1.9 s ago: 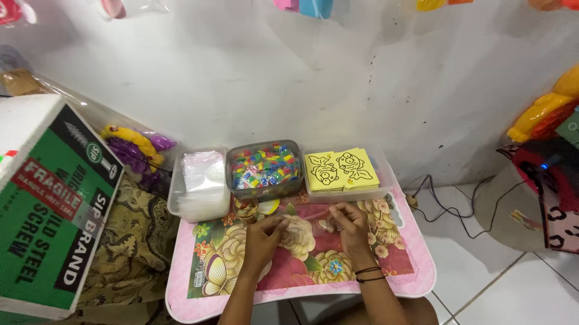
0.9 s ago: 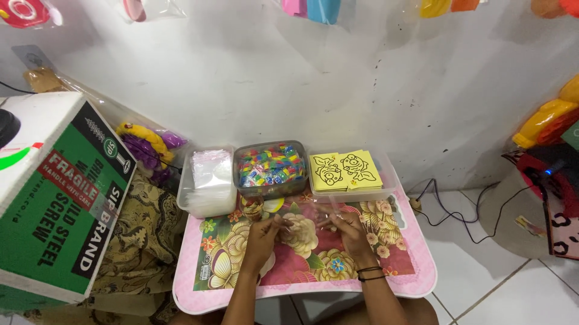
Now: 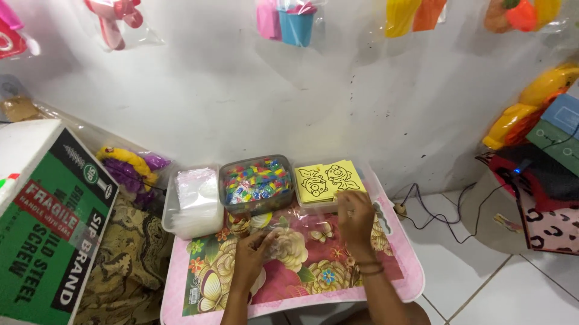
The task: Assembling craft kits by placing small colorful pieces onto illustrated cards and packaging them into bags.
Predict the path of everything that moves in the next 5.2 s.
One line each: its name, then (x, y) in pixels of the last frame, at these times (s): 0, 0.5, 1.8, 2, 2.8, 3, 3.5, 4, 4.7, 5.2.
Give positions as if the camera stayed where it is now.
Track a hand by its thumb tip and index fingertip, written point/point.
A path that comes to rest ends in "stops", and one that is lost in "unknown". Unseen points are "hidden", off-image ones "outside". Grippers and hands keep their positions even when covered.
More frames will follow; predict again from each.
yellow fish picture card: (342, 177) (342, 177) (346, 168) (346, 168) (347, 167) (348, 167) (348, 166) (348, 166) (347, 168) (344, 168)
right hand: (340, 196)/(335, 196) (336, 191)/(338, 180) (334, 196)/(337, 178) (335, 194)/(336, 178) (332, 197)/(336, 176) (334, 195)/(337, 176) (332, 197)/(337, 175) (334, 197)/(335, 173) (336, 197)/(337, 173) (340, 195)/(338, 168)

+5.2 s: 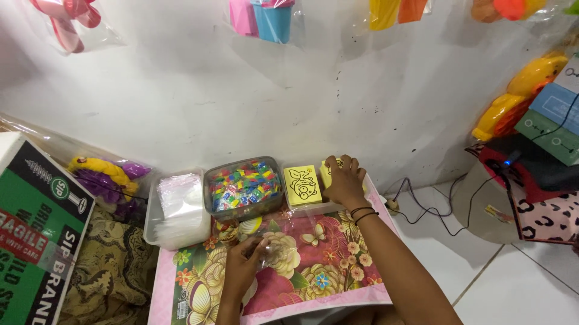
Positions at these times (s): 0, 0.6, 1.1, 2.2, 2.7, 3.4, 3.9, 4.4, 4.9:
yellow fish picture card: (333, 169) (334, 169) (339, 171) (339, 172) (312, 215) (321, 216) (324, 210) (319, 217) (309, 225)
left hand: (267, 242)/(273, 243) (267, 242)/(272, 248) (266, 241)/(271, 250) (265, 242)/(270, 245) (256, 247)/(261, 253) (260, 245)/(264, 247) (260, 242)/(266, 240) (257, 241)/(263, 249) (262, 241)/(267, 246)
right hand: (331, 195)/(328, 168) (328, 188)/(328, 164) (323, 179)/(321, 181) (335, 191)/(335, 182) (331, 222)/(324, 207) (330, 223)/(336, 210) (335, 220)/(346, 206) (330, 222)/(335, 208) (313, 230)/(323, 218)

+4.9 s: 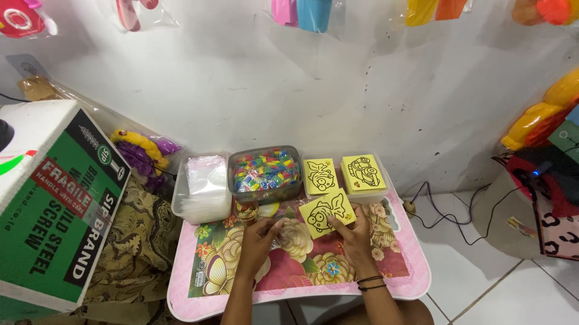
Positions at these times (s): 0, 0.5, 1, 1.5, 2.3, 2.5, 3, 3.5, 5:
clear plastic bag: (296, 227) (302, 227) (305, 223) (307, 224) (305, 223) (301, 226) stops
yellow fish picture card: (327, 213) (319, 215) (307, 220) (303, 223) (298, 223) (294, 226) (296, 229) (298, 226) (292, 229)
left hand: (281, 223)/(285, 229) (281, 225)/(285, 227) (282, 225)/(286, 229) (285, 231)/(286, 224) (285, 228)/(269, 236) (292, 228)/(285, 229) (289, 233)/(286, 221) (289, 228)/(289, 231) (287, 231)/(290, 231)
right hand: (330, 218)/(340, 208) (329, 218)/(337, 210) (329, 216)/(328, 213) (331, 219)/(327, 217) (323, 222)/(320, 218) (322, 223)/(320, 219) (318, 232)/(323, 233) (319, 226)/(320, 228) (315, 228)/(313, 223)

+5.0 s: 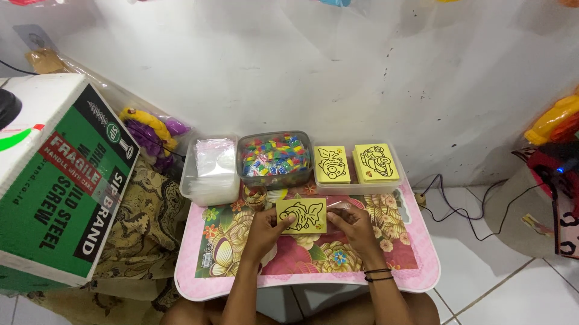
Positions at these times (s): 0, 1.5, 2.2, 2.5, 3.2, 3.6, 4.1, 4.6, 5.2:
thin wooden stick: hidden hidden hidden hidden (279, 179) (352, 186) (348, 199) (350, 199) (354, 199)
left hand: (296, 218)/(299, 217) (292, 214)/(295, 208) (292, 212)/(285, 222) (293, 210)/(279, 224) (291, 211)/(295, 204) stops
right hand: (325, 216)/(323, 211) (323, 182)/(319, 184) (273, 199)/(263, 198) (269, 197)/(263, 200) (279, 173)/(281, 178) (354, 183)/(353, 189) (350, 202)/(350, 206) (355, 200)/(353, 203) (358, 200)/(358, 202)

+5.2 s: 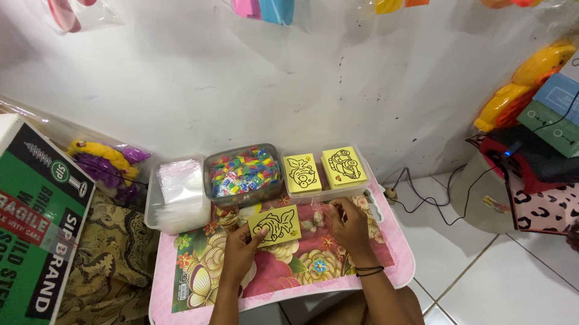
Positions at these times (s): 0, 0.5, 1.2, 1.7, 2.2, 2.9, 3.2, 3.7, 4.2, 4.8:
right hand: (331, 208)/(332, 210) (330, 210)/(330, 210) (330, 209)/(330, 202) (334, 205)/(333, 202) (329, 209)/(327, 206) (331, 207)/(331, 208) (332, 208)/(328, 206) (331, 208)/(328, 207) (331, 209)/(335, 194) (329, 208)/(327, 202)

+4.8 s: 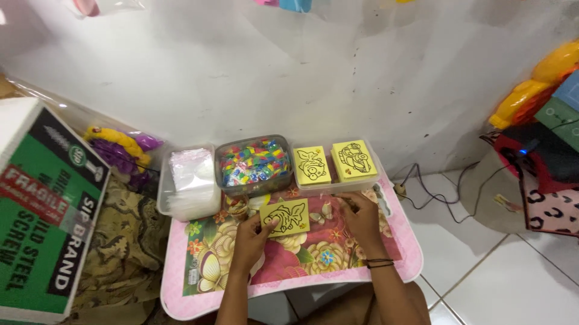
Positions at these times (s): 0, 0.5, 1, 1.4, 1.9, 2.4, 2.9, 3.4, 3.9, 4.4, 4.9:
clear plastic bag: (295, 216) (294, 216) (293, 216) (292, 215) (290, 215) (292, 218) (283, 224) (287, 226) (288, 230) (295, 233) (293, 228)
yellow fish picture card: (284, 218) (283, 218) (282, 217) (281, 217) (280, 217) (283, 221) (275, 227) (278, 228) (280, 231) (285, 233) (285, 229)
thin wooden stick: (337, 199) (337, 198) (338, 198) (334, 196) (327, 206) (318, 210) (297, 213) (311, 233) hidden hidden hidden
left hand: (278, 219)/(280, 214) (276, 220)/(280, 213) (275, 220)/(278, 212) (274, 218)/(277, 213) (271, 219)/(274, 213) (276, 225)/(278, 217) (271, 219)/(272, 221) (279, 219)/(277, 227) (278, 225)/(279, 228) (280, 224)/(281, 229) (280, 225)/(280, 223)
right hand: (337, 201)/(335, 195) (340, 200)/(339, 198) (342, 202)/(338, 198) (339, 202)/(336, 193) (324, 210)/(325, 205) (306, 211)/(303, 203) (293, 218)/(289, 212) (294, 218)/(297, 210) (292, 220)/(300, 196) (295, 227)/(306, 225) (295, 221)/(298, 218)

